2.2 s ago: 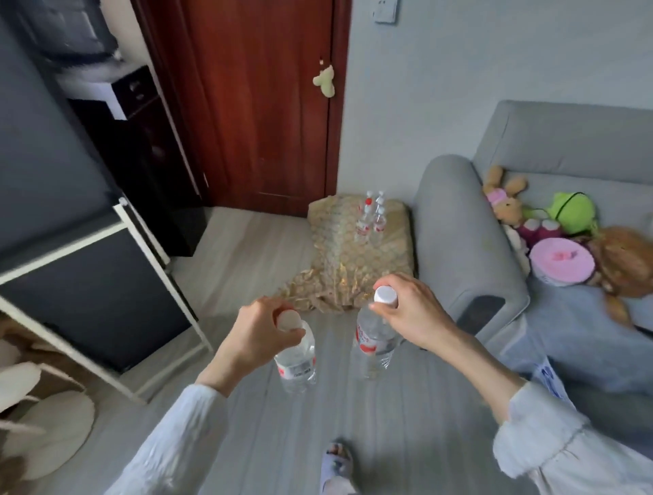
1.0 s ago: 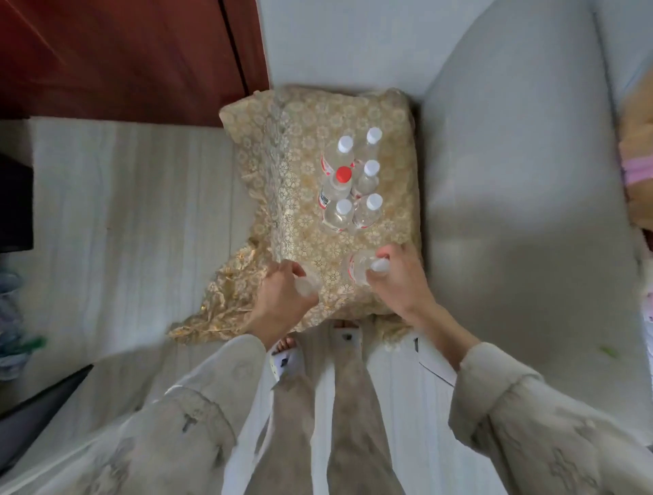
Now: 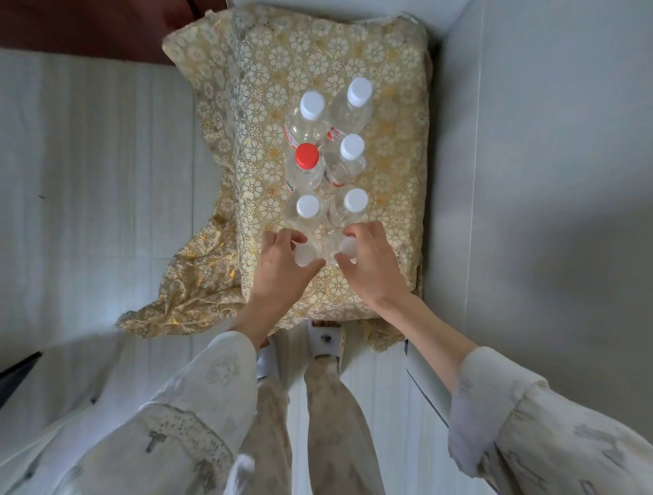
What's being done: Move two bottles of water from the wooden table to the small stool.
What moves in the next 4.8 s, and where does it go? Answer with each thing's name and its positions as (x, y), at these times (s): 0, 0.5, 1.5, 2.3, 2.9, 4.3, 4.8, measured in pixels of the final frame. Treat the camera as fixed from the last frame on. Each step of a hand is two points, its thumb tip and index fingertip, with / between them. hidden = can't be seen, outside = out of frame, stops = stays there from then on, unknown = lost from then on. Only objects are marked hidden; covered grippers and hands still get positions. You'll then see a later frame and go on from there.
left hand: (323, 259)/(302, 236) (312, 276)/(287, 244) unknown
right hand: (338, 251)/(345, 228) (348, 260)/(359, 224) unknown

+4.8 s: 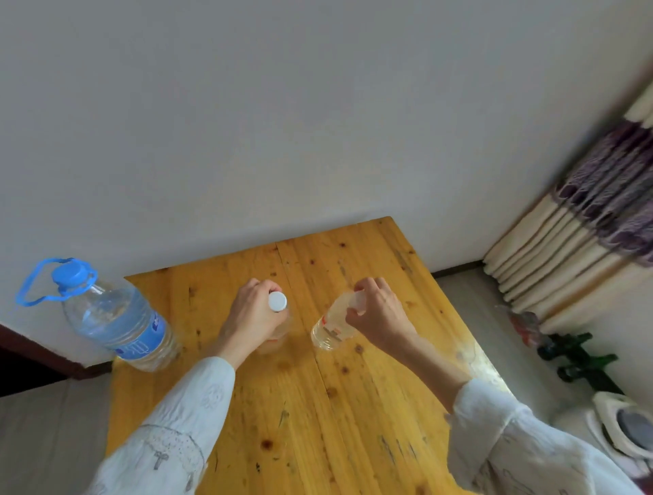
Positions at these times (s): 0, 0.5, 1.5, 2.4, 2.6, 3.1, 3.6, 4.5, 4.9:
small white-capped water bottle: (273, 322) outside hidden hidden hidden hidden hidden hidden hidden
small white-capped water bottle: (338, 320) outside hidden hidden hidden hidden hidden hidden hidden
left hand: (286, 306)/(280, 288) outside unknown
right hand: (347, 307)/(355, 283) outside unknown

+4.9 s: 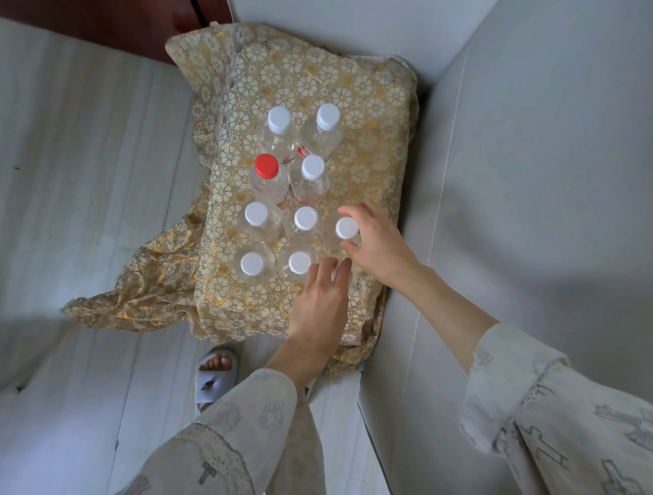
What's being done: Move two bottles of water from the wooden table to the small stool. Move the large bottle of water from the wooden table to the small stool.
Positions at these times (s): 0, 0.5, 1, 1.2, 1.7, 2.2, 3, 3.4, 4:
left hand: (333, 285)/(344, 257) (316, 301)/(315, 269) unknown

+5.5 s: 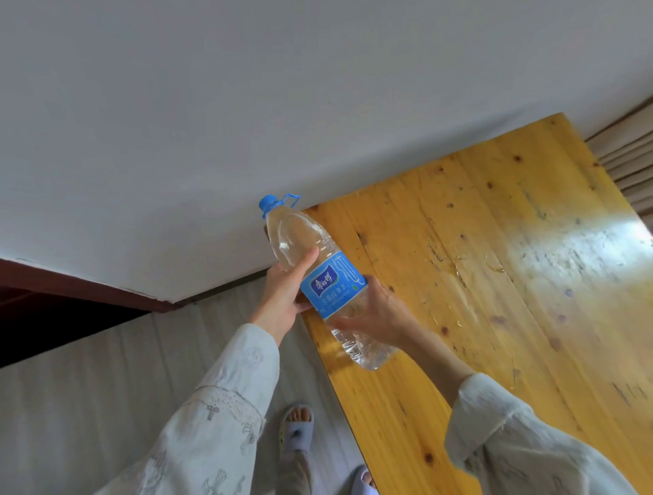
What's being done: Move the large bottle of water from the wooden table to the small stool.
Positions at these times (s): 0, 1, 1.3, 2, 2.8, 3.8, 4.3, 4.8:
large water bottle with blue cap and handle: (324, 281) outside outside hidden hidden hidden hidden hidden
left hand: (320, 250)/(312, 258) outside unknown
right hand: (329, 321)/(358, 275) outside unknown

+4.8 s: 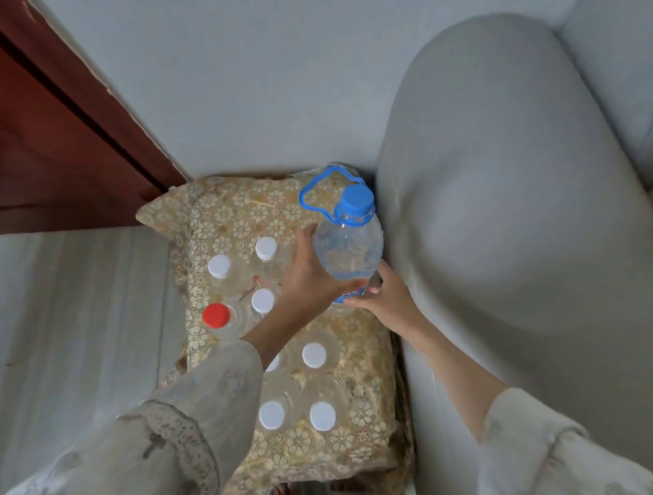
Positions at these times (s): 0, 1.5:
large water bottle with blue cap and handle: (348, 248) (315, 291)
left hand: (370, 280)/(328, 228) (312, 303)/(293, 279)
right hand: (343, 302)/(354, 261) (329, 314)/(337, 278)

